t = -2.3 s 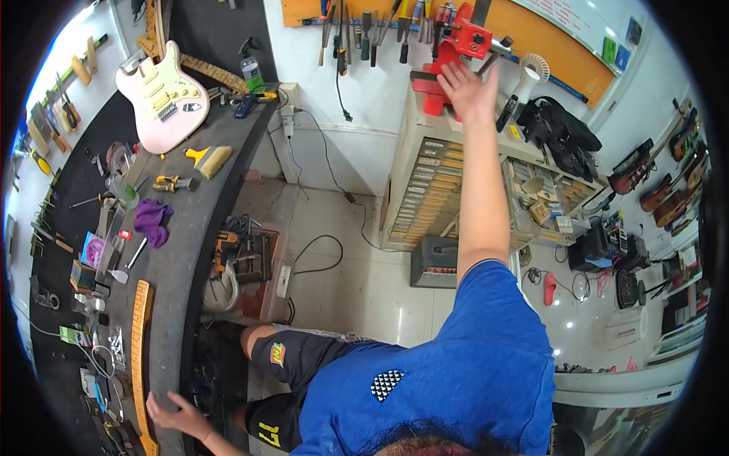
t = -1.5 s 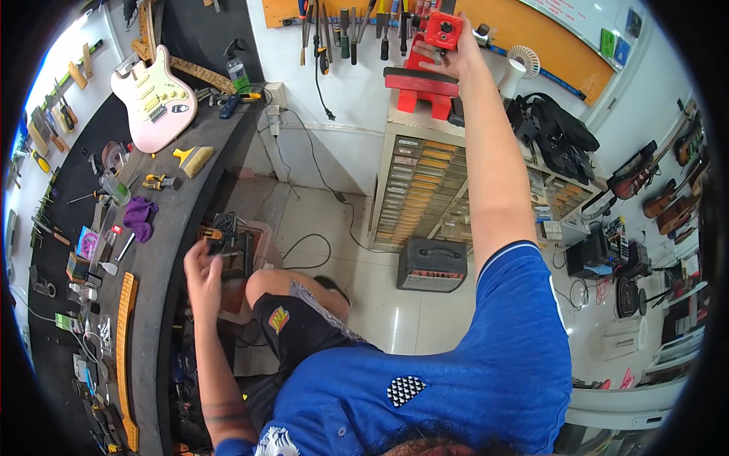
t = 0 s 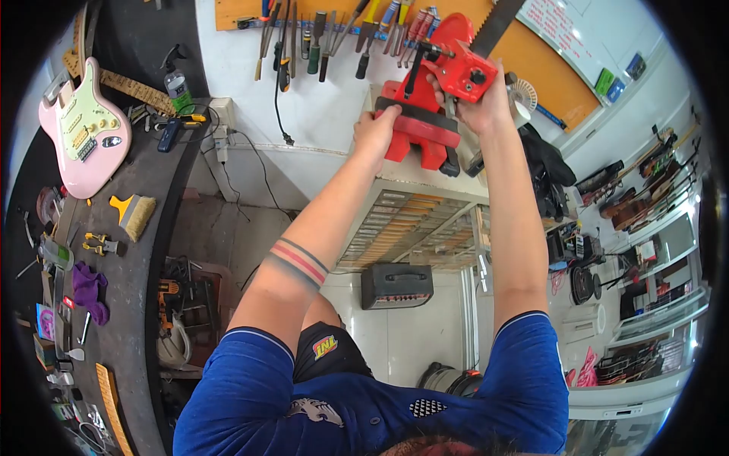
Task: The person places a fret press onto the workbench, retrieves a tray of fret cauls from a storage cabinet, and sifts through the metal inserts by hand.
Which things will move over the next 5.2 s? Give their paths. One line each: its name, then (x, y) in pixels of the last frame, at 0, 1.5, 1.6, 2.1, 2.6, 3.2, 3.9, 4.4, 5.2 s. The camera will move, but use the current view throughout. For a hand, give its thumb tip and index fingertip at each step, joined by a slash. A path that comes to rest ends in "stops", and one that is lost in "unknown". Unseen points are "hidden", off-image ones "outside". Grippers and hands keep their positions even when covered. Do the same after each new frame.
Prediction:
red fret press: (447, 85) outside outside outside outside outside (127, 451) (115, 434) (118, 440)
red padded neck support block: (417, 123) outside outside (186, 451) outside hidden hidden hidden hidden
maple guitar neck: (112, 408) (112, 408) (112, 408) (112, 408) (112, 408) (112, 408) (138, 433) outside hidden
left hand: (396, 108)/(381, 116) outside outside outside outside unknown

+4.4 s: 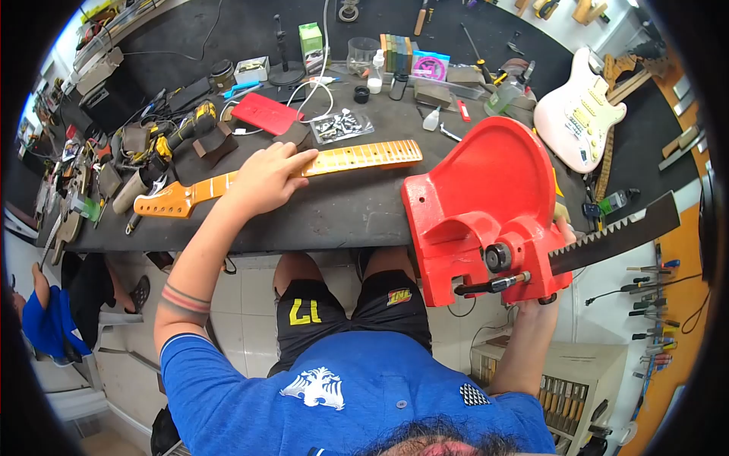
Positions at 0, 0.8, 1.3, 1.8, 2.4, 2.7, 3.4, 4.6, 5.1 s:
red fret press: (490, 222) (464, 213) (479, 196) (458, 178) (456, 170) (440, 161) (442, 163) (430, 166) (436, 164)
maple guitar neck: (285, 169) (213, 167) (219, 177) (208, 203) (201, 223) (206, 220) (214, 220) (208, 208) (252, 173)
left hand: (303, 182)/(314, 151) (205, 189)/(210, 151) (208, 202)/(213, 165) (211, 219)/(219, 189) (203, 238)/(206, 208) (208, 235)/(211, 205) (216, 233)/(219, 206) (212, 226)/(205, 194) (291, 228)/(292, 219)
right hand: (563, 222)/(539, 209) (528, 222)/(492, 205) (551, 200)/(517, 183) (526, 177)/(497, 158) (529, 181)/(496, 162) (516, 161)/(484, 148) (514, 165)/(479, 152) (501, 181)/(462, 160) (486, 202)/(463, 180)

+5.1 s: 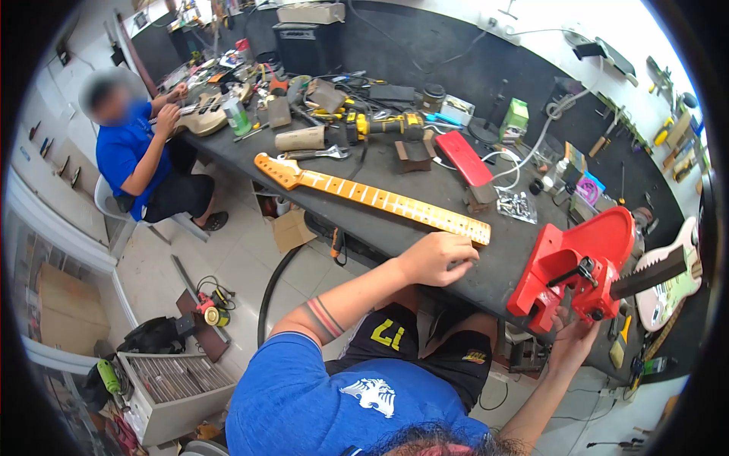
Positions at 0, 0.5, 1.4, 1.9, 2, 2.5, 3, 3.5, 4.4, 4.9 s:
left hand: (467, 266)/(473, 260) (524, 275)/(509, 282) (514, 260)/(507, 265) (514, 258)/(516, 256) (515, 257)/(516, 254) (516, 254)/(517, 252) (517, 257)/(518, 255) (513, 252)/(514, 250) stops
right hand: (597, 317)/(588, 294) (589, 330)/(591, 324) (570, 352)/(583, 340) outside outside unknown

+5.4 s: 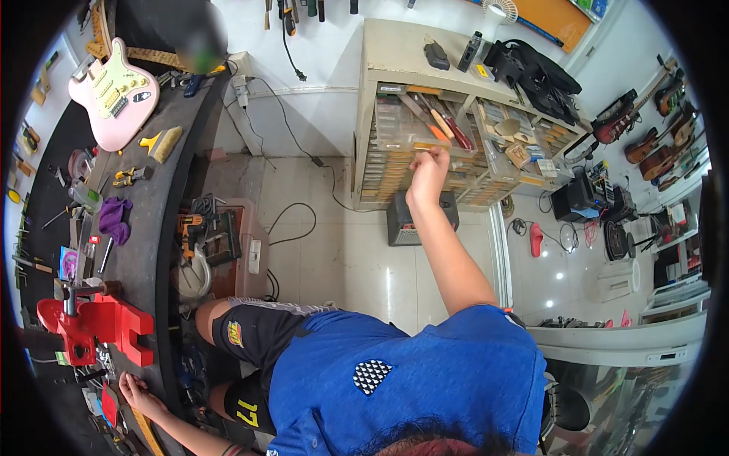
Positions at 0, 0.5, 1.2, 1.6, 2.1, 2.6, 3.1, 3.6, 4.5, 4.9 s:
clear drawer with orange and red hand tools: (420, 123) (416, 107) (413, 99) (413, 99) (413, 99) (413, 99) (413, 99) (413, 99) hidden hidden
clear drawer with green lid and red items: hidden hidden (415, 135) (411, 118) (411, 109) (411, 109) (411, 109) (411, 109) hidden hidden
clear drawer with tape roll and small bottles: (407, 122) (407, 122) (407, 122) (407, 122) (412, 136) (415, 148) (409, 118) (409, 118) hidden hidden
clear drawer with round blue tin: (405, 130) (405, 130) (405, 130) (405, 130) (405, 129) (405, 127) (406, 126) (411, 146) hidden hidden
left hand: (126, 375)/(125, 371) (126, 376)/(125, 371) (126, 377)/(125, 371) (126, 377)/(125, 372) (127, 378)/(126, 372) (126, 378)/(125, 373) (127, 379)/(126, 374) (127, 379)/(125, 373) (126, 376)/(124, 372) (125, 422)/(121, 414)
right hand: (419, 156)/(429, 148) (411, 120)/(420, 111) (410, 167)/(420, 159) (406, 134)/(415, 123) (407, 154)/(412, 148) (407, 178)/(417, 172) (402, 131)/(406, 121) (406, 170)/(413, 168) (327, 163)/(323, 162) (134, 313)/(130, 327)

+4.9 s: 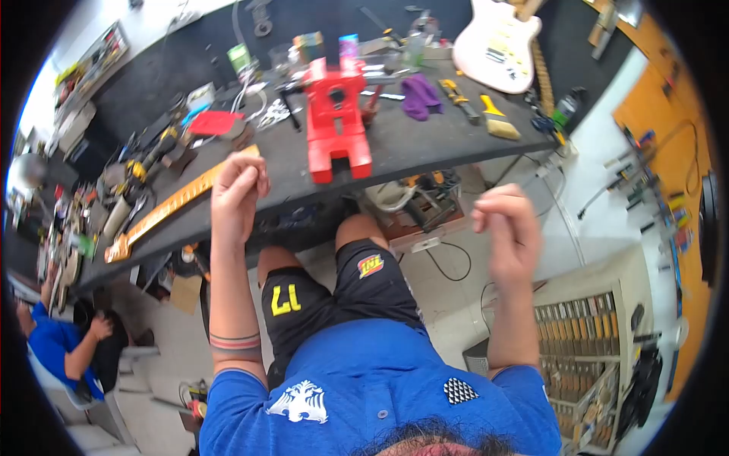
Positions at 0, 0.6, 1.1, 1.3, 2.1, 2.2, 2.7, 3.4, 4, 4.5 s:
left hand: (251, 169)/(260, 163) (133, 319)/(130, 310) (268, 161)/(254, 177) (263, 163)/(250, 178) (264, 162)/(251, 178) (263, 161)/(251, 177) (268, 161)/(269, 159) (272, 159)/(272, 159) stops
right hand: (490, 212)/(479, 210) (505, 208)/(530, 208) (401, 114)/(411, 130) (400, 120)/(408, 132) (400, 122)/(412, 138) (400, 123)/(412, 137) (402, 121)/(407, 131) (405, 133)/(400, 129) (406, 133)/(401, 130) (412, 127)/(411, 122)

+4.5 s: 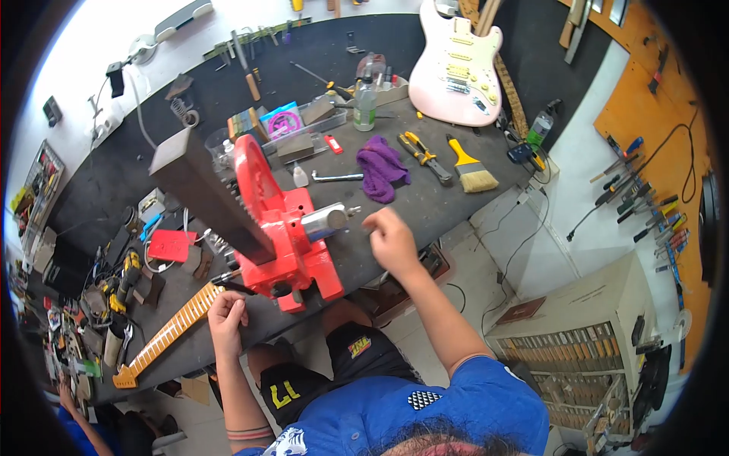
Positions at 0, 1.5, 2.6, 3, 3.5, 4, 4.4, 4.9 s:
black and yellow end nippers: (425, 157) (430, 282) (109, 347) (105, 296) (108, 294) (43, 300) hidden hidden
left hand: (240, 300)/(241, 299) (259, 319)/(259, 316) (112, 362)/(103, 357) (107, 309)/(99, 304) (105, 310)/(101, 298) (54, 305)/(49, 303) unknown
right hand: (378, 228)/(376, 222) (415, 299)/(433, 276) (388, 207)/(390, 201) (381, 220)/(390, 210) (390, 228)/(397, 214) (388, 223)/(394, 213) (386, 217)/(394, 208) (380, 216)/(387, 208)

